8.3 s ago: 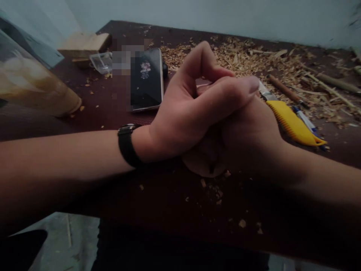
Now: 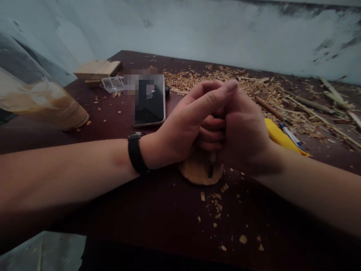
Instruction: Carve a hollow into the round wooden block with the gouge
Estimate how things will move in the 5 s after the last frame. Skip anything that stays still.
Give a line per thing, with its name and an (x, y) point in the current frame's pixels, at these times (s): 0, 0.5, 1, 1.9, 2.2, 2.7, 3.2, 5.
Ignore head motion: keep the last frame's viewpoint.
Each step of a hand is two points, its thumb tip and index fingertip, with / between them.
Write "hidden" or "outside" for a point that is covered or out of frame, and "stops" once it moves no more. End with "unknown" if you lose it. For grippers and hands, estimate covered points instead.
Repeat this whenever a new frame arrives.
wooden-handled gouge: (213, 155) (211, 157) (210, 163) (208, 160) (208, 160) (210, 160) stops
right hand: (203, 64)/(215, 108) (202, 71)/(209, 109) (189, 107)/(205, 121) (197, 97)/(209, 111) (194, 100)/(205, 102) (194, 102)/(206, 104) (184, 75)/(205, 111) (200, 93)/(209, 105)

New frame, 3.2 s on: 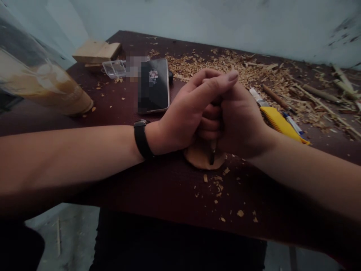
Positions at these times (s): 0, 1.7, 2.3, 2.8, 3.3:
wooden-handled gouge: (213, 145) (214, 145) (213, 150) (217, 149) (220, 141)
left hand: (257, 60)/(219, 88) (260, 67)/(231, 88) (242, 76)/(218, 92) (248, 73)/(229, 93) (272, 38)/(242, 71)
right hand: (192, 55)/(210, 97) (205, 78)/(214, 91) (201, 86)/(215, 109) (204, 66)/(224, 104) (216, 59)/(235, 94)

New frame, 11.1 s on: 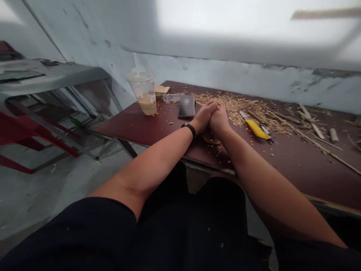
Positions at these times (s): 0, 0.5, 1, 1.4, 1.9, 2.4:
round wooden block: (212, 138) (212, 138) (212, 138) (203, 143) (205, 146) (210, 155)
wooden-handled gouge: (212, 133) (217, 131) (232, 119) (243, 118) (241, 125) (239, 132)
left hand: (222, 100)/(223, 104) (226, 96)/(227, 100) (222, 121)/(224, 117) (204, 143)/(196, 140) (209, 149)/(203, 146) (210, 155)/(206, 139)

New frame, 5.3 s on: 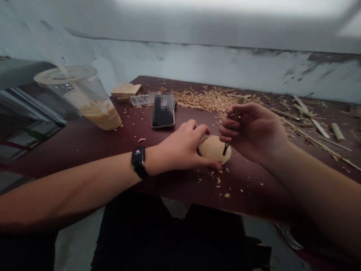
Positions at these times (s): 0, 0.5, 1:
wooden-handled gouge: (232, 129) (223, 139) (218, 143)
left hand: (224, 166)/(207, 136) (242, 95)/(222, 119) (229, 99)/(227, 117)
right hand: (228, 103)/(234, 116) (231, 87)/(224, 121) (223, 95)/(223, 123)

